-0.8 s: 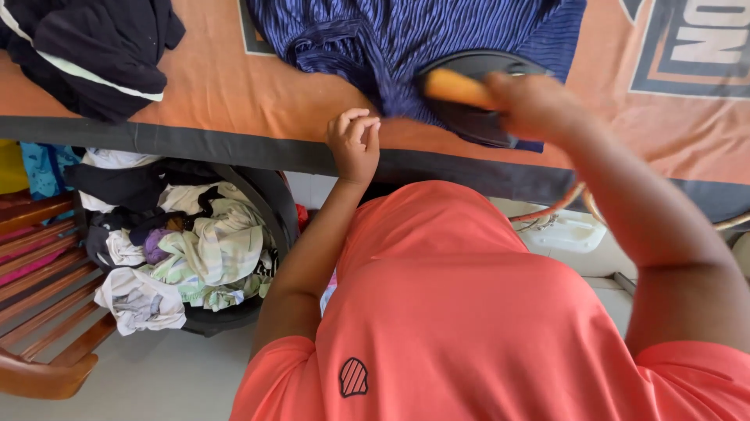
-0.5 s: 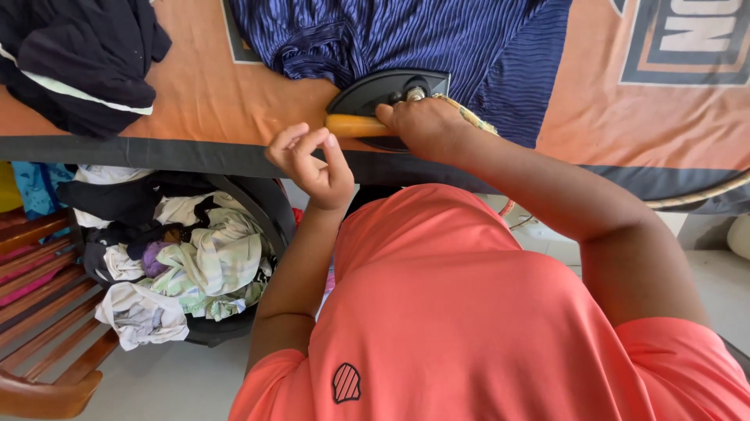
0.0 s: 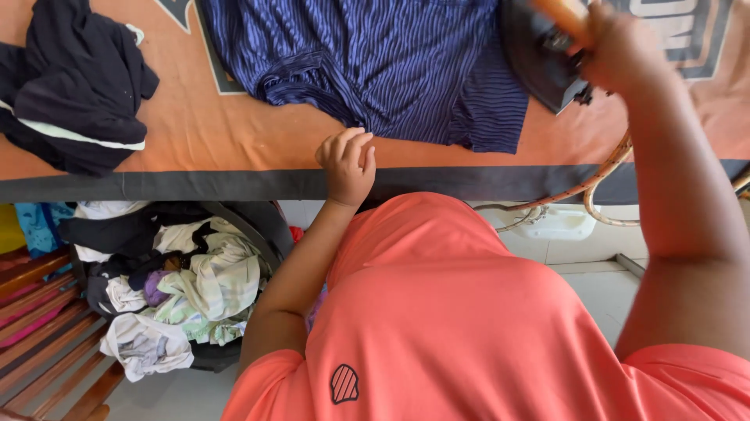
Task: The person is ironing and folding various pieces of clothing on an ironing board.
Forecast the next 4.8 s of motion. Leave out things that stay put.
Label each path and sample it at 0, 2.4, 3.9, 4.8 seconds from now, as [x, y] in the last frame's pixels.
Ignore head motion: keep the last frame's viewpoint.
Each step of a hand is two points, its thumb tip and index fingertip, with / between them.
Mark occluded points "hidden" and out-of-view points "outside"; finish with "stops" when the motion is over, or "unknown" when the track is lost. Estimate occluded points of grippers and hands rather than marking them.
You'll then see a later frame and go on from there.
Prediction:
black iron with wooden handle: [551, 49] hidden [654, 20] [371, 88]
navy striped T-shirt: [375, 64] [439, 40] [412, 90] [410, 66]
left hand: [367, 145]/[369, 136] outside [313, 176]/[310, 179] [285, 181]/[268, 174]

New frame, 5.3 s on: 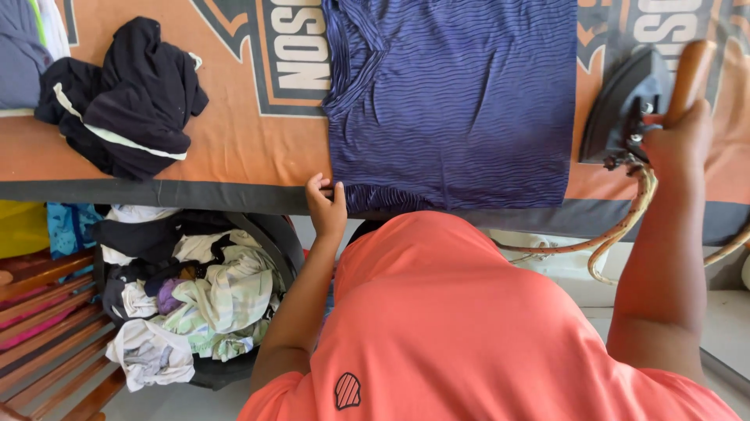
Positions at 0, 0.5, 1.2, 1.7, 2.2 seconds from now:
black iron with wooden handle: [639, 105] [592, 130] [591, 151] [645, 130] [661, 136]
left hand: [338, 184]/[321, 175] [346, 194]/[332, 187] [314, 173]/[297, 164] [331, 168]/[319, 157] [336, 355]/[287, 344]
right hand: [658, 140]/[671, 116] [621, 165]/[628, 142] [620, 175]/[626, 159] [660, 135]/[713, 124] outside

